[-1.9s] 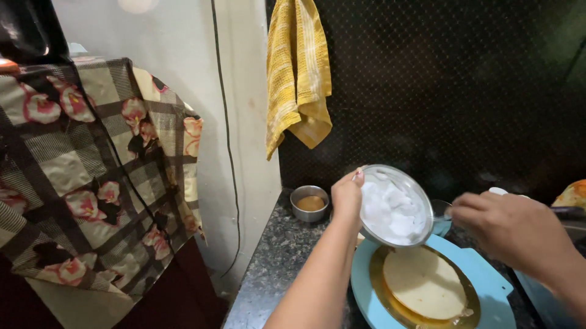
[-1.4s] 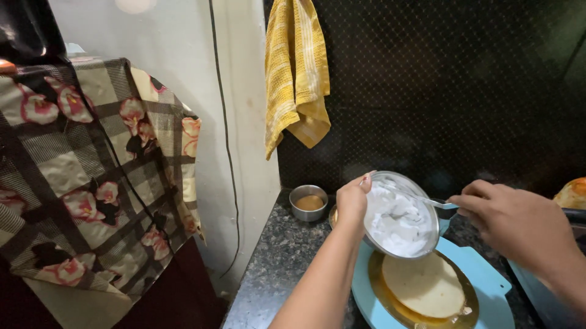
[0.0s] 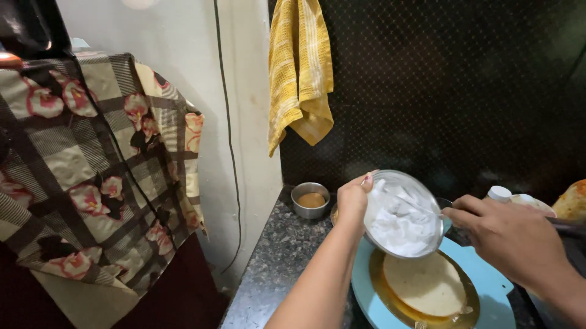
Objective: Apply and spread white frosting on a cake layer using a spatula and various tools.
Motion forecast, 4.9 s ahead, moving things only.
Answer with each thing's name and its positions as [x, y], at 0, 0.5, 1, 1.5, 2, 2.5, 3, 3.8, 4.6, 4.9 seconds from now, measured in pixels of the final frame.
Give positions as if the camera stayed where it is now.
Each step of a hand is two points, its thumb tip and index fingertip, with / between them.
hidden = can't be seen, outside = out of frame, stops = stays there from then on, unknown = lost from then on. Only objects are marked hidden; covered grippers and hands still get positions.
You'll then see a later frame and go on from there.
steel bowl of white frosting: [403, 215] [396, 206] [389, 209] [385, 210] [378, 205] [385, 204] [378, 206] [385, 206] [380, 208] [380, 206]
black-handled icing spatula: [442, 216] [454, 220] [429, 241] [438, 226] [442, 242] [412, 236] [442, 221] [428, 252] [433, 241] [414, 241]
left hand: [371, 176]/[378, 172] [365, 170]/[372, 166] [360, 176]/[363, 172] [350, 177]/[355, 174] [346, 173]/[350, 171] [350, 174]/[354, 170] [345, 174]/[350, 170] [358, 173]/[361, 167] [344, 175]/[353, 172] [345, 173]/[353, 170]
right hand: [473, 233]/[453, 217] [476, 234]/[475, 223] [434, 245]/[430, 238] [447, 234]/[442, 226] [501, 248]/[445, 240] [446, 258]/[408, 234] [489, 251]/[448, 234] [443, 265]/[427, 249] [438, 250]/[431, 236] [459, 254]/[417, 240]

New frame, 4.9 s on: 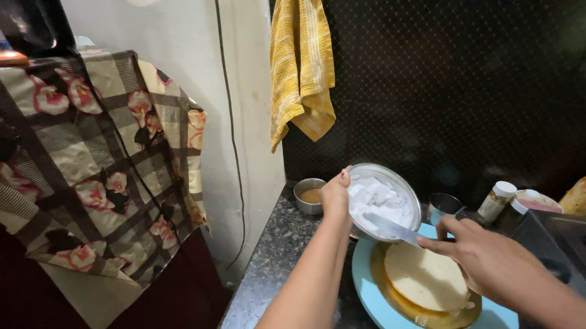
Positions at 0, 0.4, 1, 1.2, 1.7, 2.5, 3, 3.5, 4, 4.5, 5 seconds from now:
steel bowl of white frosting: [383, 203] [383, 203] [385, 201] [384, 202] [388, 202] [383, 206] [384, 216] [391, 220] [373, 226] [378, 234] [388, 238]
black-handled icing spatula: [417, 239] [441, 225] [439, 247] [448, 233] [433, 245] [455, 247] [468, 270] [452, 274] [450, 267] [463, 279] [476, 280]
left hand: [347, 170]/[355, 167] [348, 171]/[355, 167] [349, 169]/[356, 164] [350, 171]/[356, 165] [358, 169]/[364, 163] [345, 178]/[353, 171] [350, 185]/[357, 176] [351, 189]/[359, 180] [331, 205]/[342, 196] [337, 211]/[346, 202] [345, 214]/[354, 206]
right hand: [463, 252]/[420, 238] [488, 252]/[450, 238] [500, 254]/[446, 251] [495, 257]/[464, 245] [460, 260]/[436, 238] [468, 247]/[453, 242] [469, 267]/[462, 257] [462, 279]/[448, 266] [461, 265]/[452, 257] [476, 281]/[458, 272] [487, 282]/[467, 268]

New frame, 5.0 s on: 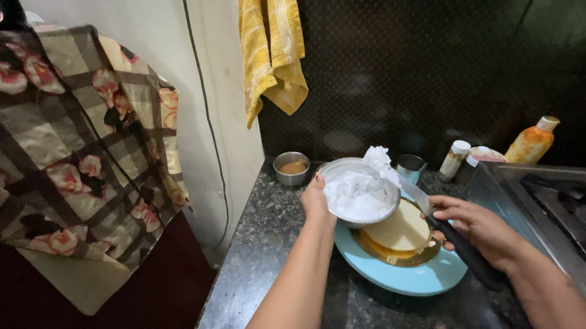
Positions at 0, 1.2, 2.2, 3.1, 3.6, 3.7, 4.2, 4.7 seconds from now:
steel bowl of white frosting: [358, 192] [326, 199] [301, 214] [297, 216] [294, 224] stops
black-handled icing spatula: [429, 213] [379, 217] [351, 218] [348, 217] [401, 207] [413, 212] [436, 239] [431, 233]
left hand: [319, 174]/[327, 166] [288, 186]/[295, 178] [264, 205]/[268, 199] [271, 199]/[263, 195] [331, 186]/[333, 182] [334, 185]/[337, 181] [344, 191]/[346, 187] [347, 191]/[349, 187]
right hand: [437, 212]/[422, 205] [387, 216]/[378, 206] [357, 214]/[350, 209] [351, 214]/[346, 221] [406, 206]/[400, 199] [422, 210]/[417, 203] [440, 238]/[438, 231] [449, 249]/[437, 238]

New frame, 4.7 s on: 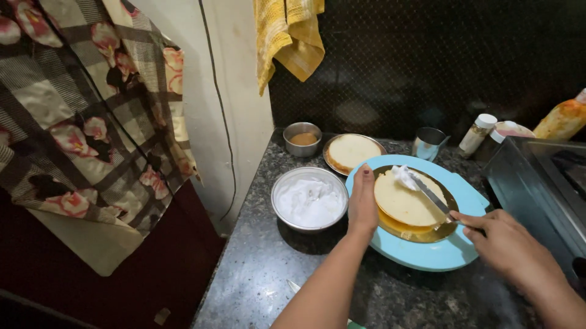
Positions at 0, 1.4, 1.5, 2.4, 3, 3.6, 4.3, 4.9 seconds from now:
black-handled icing spatula: [449, 213] [443, 217] [443, 217] [443, 223] [445, 229] [445, 221] [448, 215] [444, 221]
left hand: [365, 169]/[366, 164] [369, 171]/[367, 168] [370, 171]/[368, 167] [370, 174]/[368, 169] [375, 181]/[374, 175] [369, 179]/[371, 173] [365, 178]/[364, 172] [362, 167]/[361, 164]
right hand: [466, 229]/[454, 218] [463, 237]/[450, 225] [458, 237]/[446, 225] [459, 237]/[446, 227] [456, 251]/[441, 224] [458, 244]/[445, 226] [464, 241]/[453, 230] [486, 247]/[450, 226]

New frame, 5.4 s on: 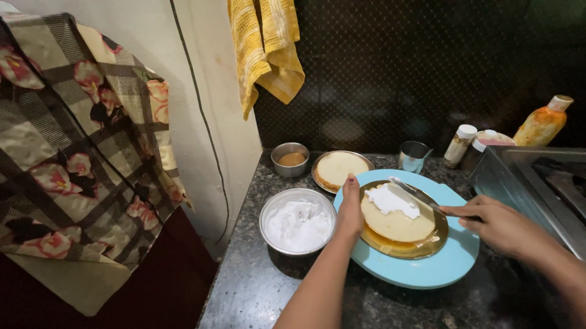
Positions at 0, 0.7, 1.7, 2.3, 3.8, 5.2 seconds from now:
black-handled icing spatula: [439, 208] [438, 217] [442, 234] [449, 228] [459, 197] [442, 244]
left hand: [351, 177]/[350, 177] [344, 177]/[345, 175] [348, 178]/[349, 176] [350, 182]/[352, 181] [336, 148]/[347, 160] [358, 164]/[367, 181]
right hand: [463, 222]/[444, 211] [479, 222]/[443, 220] [472, 247]/[447, 236] [479, 246]/[465, 230] [476, 213]/[461, 199] [464, 266]/[444, 244]

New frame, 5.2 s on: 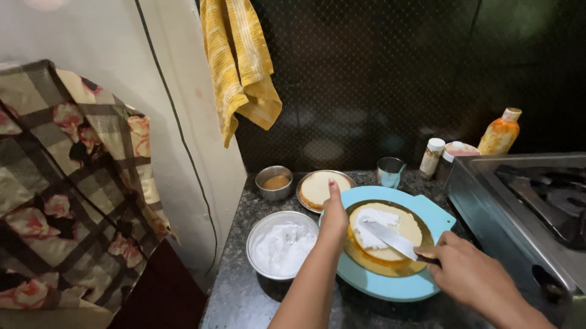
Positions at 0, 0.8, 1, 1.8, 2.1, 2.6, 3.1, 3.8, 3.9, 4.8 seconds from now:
black-handled icing spatula: [415, 252] [416, 257] [424, 245] [433, 255] [444, 245] [434, 258] [435, 249] [423, 245] [425, 239] [418, 253]
left hand: [332, 182]/[344, 197] [332, 185]/[337, 191] [330, 187]/[336, 192] [326, 189]/[338, 197] [326, 189]/[335, 198] [327, 189]/[338, 198] [329, 188]/[335, 199] [329, 192]/[334, 202] stops
right hand: [436, 272]/[418, 253] [437, 275]/[417, 257] [443, 263]/[432, 247] [456, 281]/[434, 254] [468, 277]/[448, 245] [471, 291]/[435, 251] [469, 284]/[436, 251] [438, 266]/[424, 248] [442, 257]/[431, 241] [438, 269]/[422, 253]

